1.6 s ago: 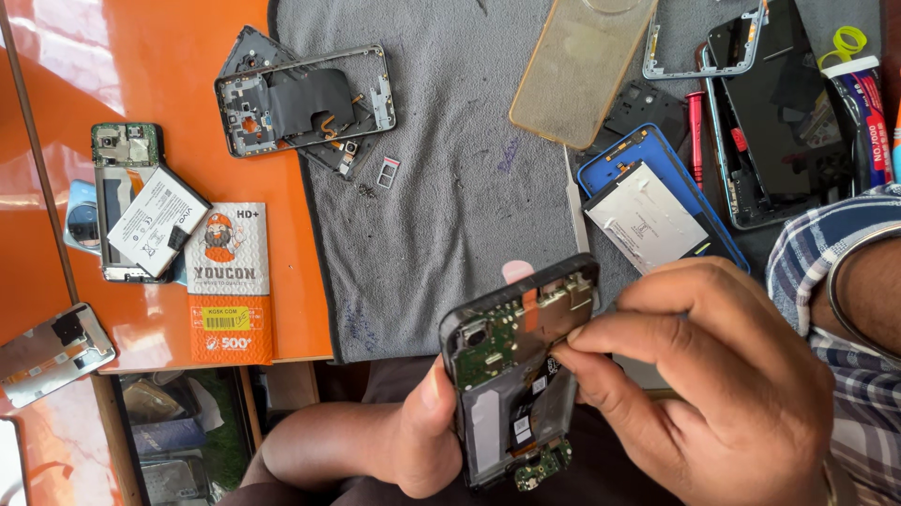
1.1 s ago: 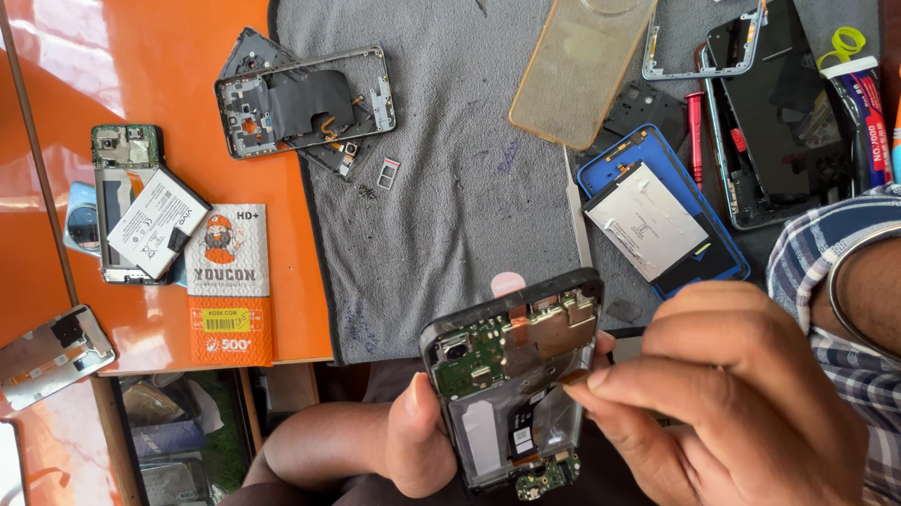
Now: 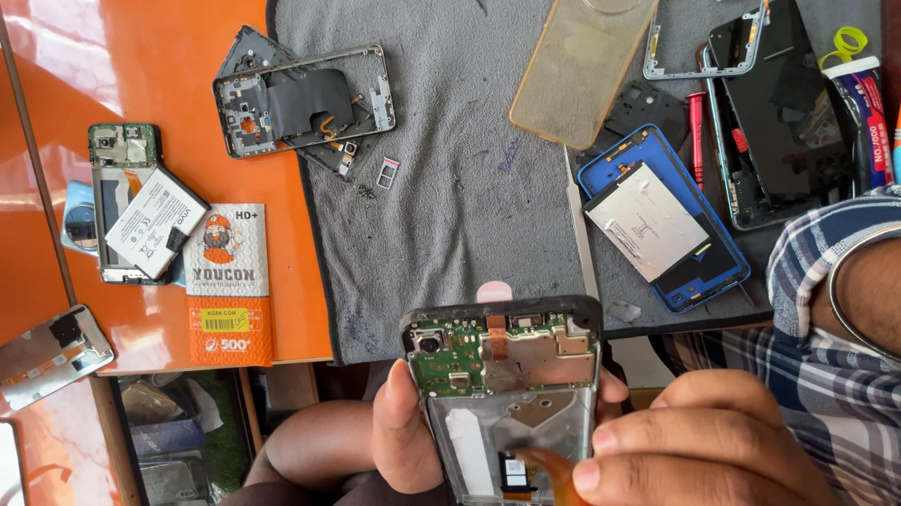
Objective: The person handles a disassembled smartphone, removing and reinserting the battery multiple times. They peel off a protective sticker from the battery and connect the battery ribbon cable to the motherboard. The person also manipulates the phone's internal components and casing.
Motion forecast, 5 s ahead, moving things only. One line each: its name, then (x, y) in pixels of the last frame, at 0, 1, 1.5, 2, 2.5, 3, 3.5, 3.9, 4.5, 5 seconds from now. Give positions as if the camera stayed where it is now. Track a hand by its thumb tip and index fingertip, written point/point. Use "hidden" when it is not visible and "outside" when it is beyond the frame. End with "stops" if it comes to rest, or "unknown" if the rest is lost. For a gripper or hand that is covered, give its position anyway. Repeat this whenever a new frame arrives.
opened black smartphone with exposed motherboard: (507, 410) (475, 411) (475, 409) (479, 413) (511, 414) (470, 376) (473, 344) (473, 301) (472, 308) (470, 314)
left hand: (387, 370)/(523, 309) (353, 426)/(570, 358) (365, 428)/(571, 349) (462, 419)/(577, 357) (472, 440)/(551, 333) (369, 427)/(531, 307) (391, 410)/(471, 277) (392, 356)/(482, 233) (393, 370)/(505, 236) (393, 384)/(498, 248)
right hand: (611, 497)/(609, 474) (565, 416)/(594, 378) (556, 406)/(585, 383) (559, 422)/(591, 392) (567, 429)/(588, 369) (527, 416)/(572, 369) (512, 332)/(561, 318) (512, 269)/(542, 247) (513, 294)/(540, 263) (504, 287)/(530, 264)

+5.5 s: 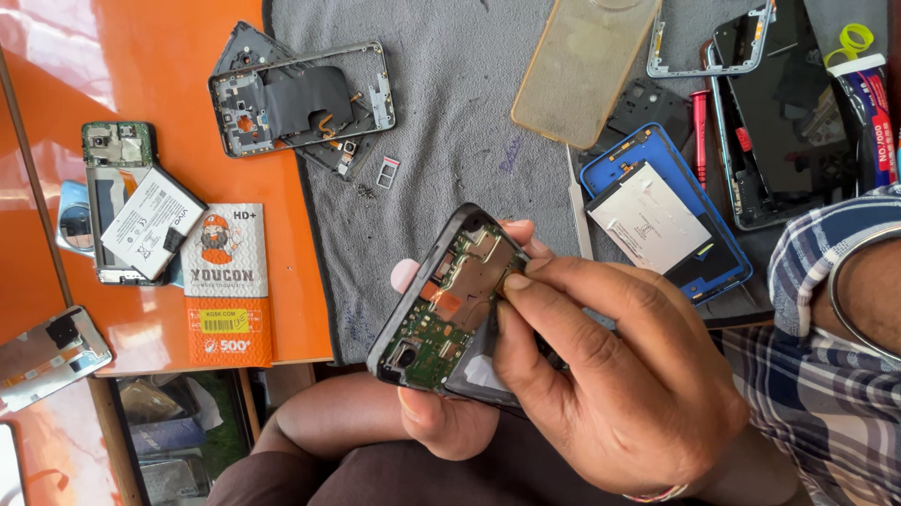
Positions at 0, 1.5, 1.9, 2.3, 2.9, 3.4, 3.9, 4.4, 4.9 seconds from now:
opened black smartphone with exposed motherboard: (469, 320) (470, 316) (454, 306) (447, 312) (451, 316) (441, 333) (444, 332) (450, 327) (458, 332)
left hand: (391, 395)/(471, 258) (349, 338)/(492, 211) (342, 363)/(486, 213) (336, 373)/(480, 222) (341, 384)/(449, 229) (338, 404)/(378, 217) (348, 410)/(407, 222) (359, 400)/(438, 239) (368, 400)/(460, 247)
right hand: (499, 305)/(521, 270) (535, 335)/(557, 292) (469, 364)/(527, 288) (474, 357)/(520, 287) (479, 351)/(496, 276) (485, 362)/(494, 289) (488, 366)/(501, 296) (495, 362)/(502, 295) (502, 360)/(507, 302)

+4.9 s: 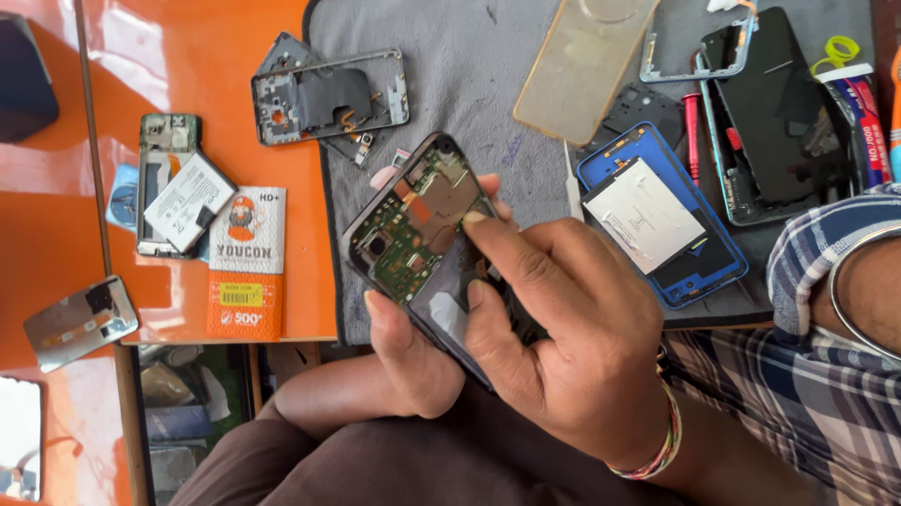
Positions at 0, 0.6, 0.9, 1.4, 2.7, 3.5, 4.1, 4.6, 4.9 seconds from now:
opened black smartphone with exposed motherboard: (445, 264) (445, 266) (457, 322) (463, 336) (469, 323) (469, 321) (409, 265) (404, 265) (402, 256)
white Infinix phone battery: (645, 216) (645, 216) (645, 216) (645, 216) (645, 216) (645, 216) (628, 213) (654, 220) (631, 252)
left hand: (360, 303)/(454, 198) (346, 249)/(480, 198) (372, 216)/(524, 244) (388, 236)/(526, 267) (403, 227)/(529, 261) (397, 227)/(527, 255) (326, 213)/(458, 201) (313, 216)/(451, 198) (295, 202)/(442, 190)
right hand: (480, 282)/(482, 218) (473, 281)/(494, 215) (527, 252)/(529, 171) (509, 289)/(506, 217) (510, 273)/(510, 223) (552, 251)/(551, 197) (608, 241)/(656, 180) (670, 239)/(643, 175) (672, 211)/(617, 173)

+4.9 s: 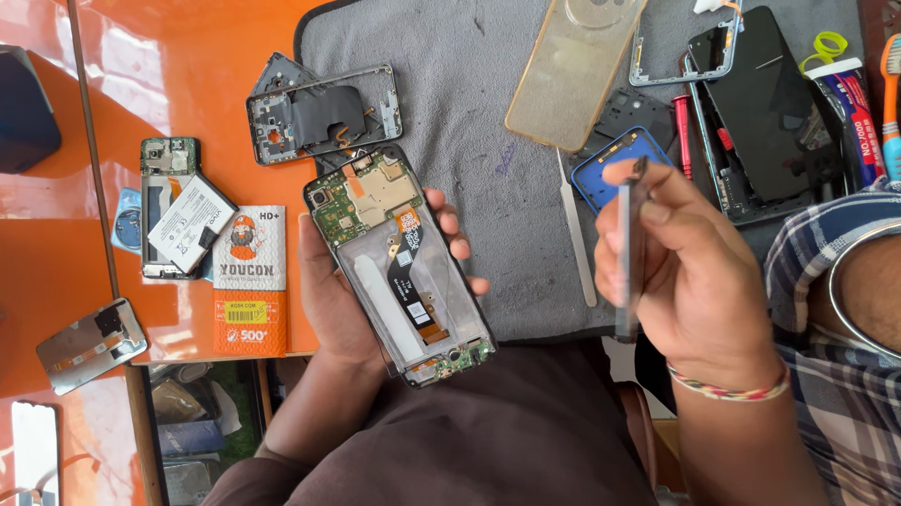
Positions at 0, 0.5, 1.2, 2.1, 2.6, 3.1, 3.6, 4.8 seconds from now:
white Infinix phone battery: (629, 256) (479, 307) (449, 303) (447, 279) (440, 277) (445, 276) (447, 266) (432, 277)
left hand: (290, 218)/(437, 199) (269, 265)/(383, 195) (266, 286)/(354, 198) (293, 288)/(382, 194) (297, 296)/(382, 196) (303, 305)/(381, 201) (312, 294)/(400, 195) (284, 309)/(402, 194)
right hand: (670, 214)/(613, 176) (437, 347)/(449, 221) (408, 355)/(398, 269) (423, 326)/(399, 267) (411, 332)/(386, 279) (415, 335)/(384, 281) (424, 333)/(393, 274) (411, 368)/(388, 273)

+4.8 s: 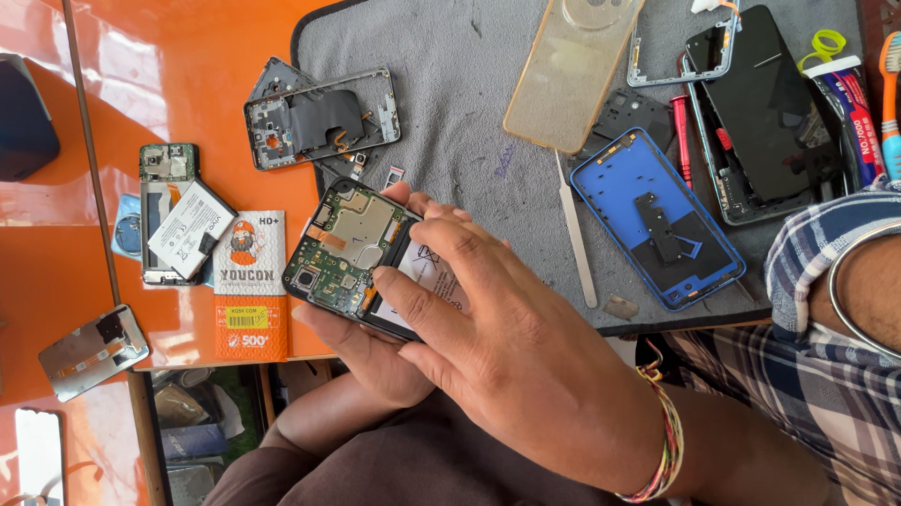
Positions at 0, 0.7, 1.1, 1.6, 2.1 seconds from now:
opened black smartphone with exposed motherboard: (394, 275) (390, 285) (439, 271) (416, 341) (406, 339)
white Infinix phone battery: (425, 284) (416, 310) (453, 299) (432, 364) (429, 359)
left hand: (282, 313)/(399, 195) (273, 290)/(405, 208) (323, 224)/(467, 189) (354, 264)/(367, 265) (339, 281)/(330, 280)
right hand: (409, 371)/(384, 277) (436, 324)/(437, 253) (491, 310)/(467, 288) (475, 353)/(434, 333) (472, 343)/(419, 321)

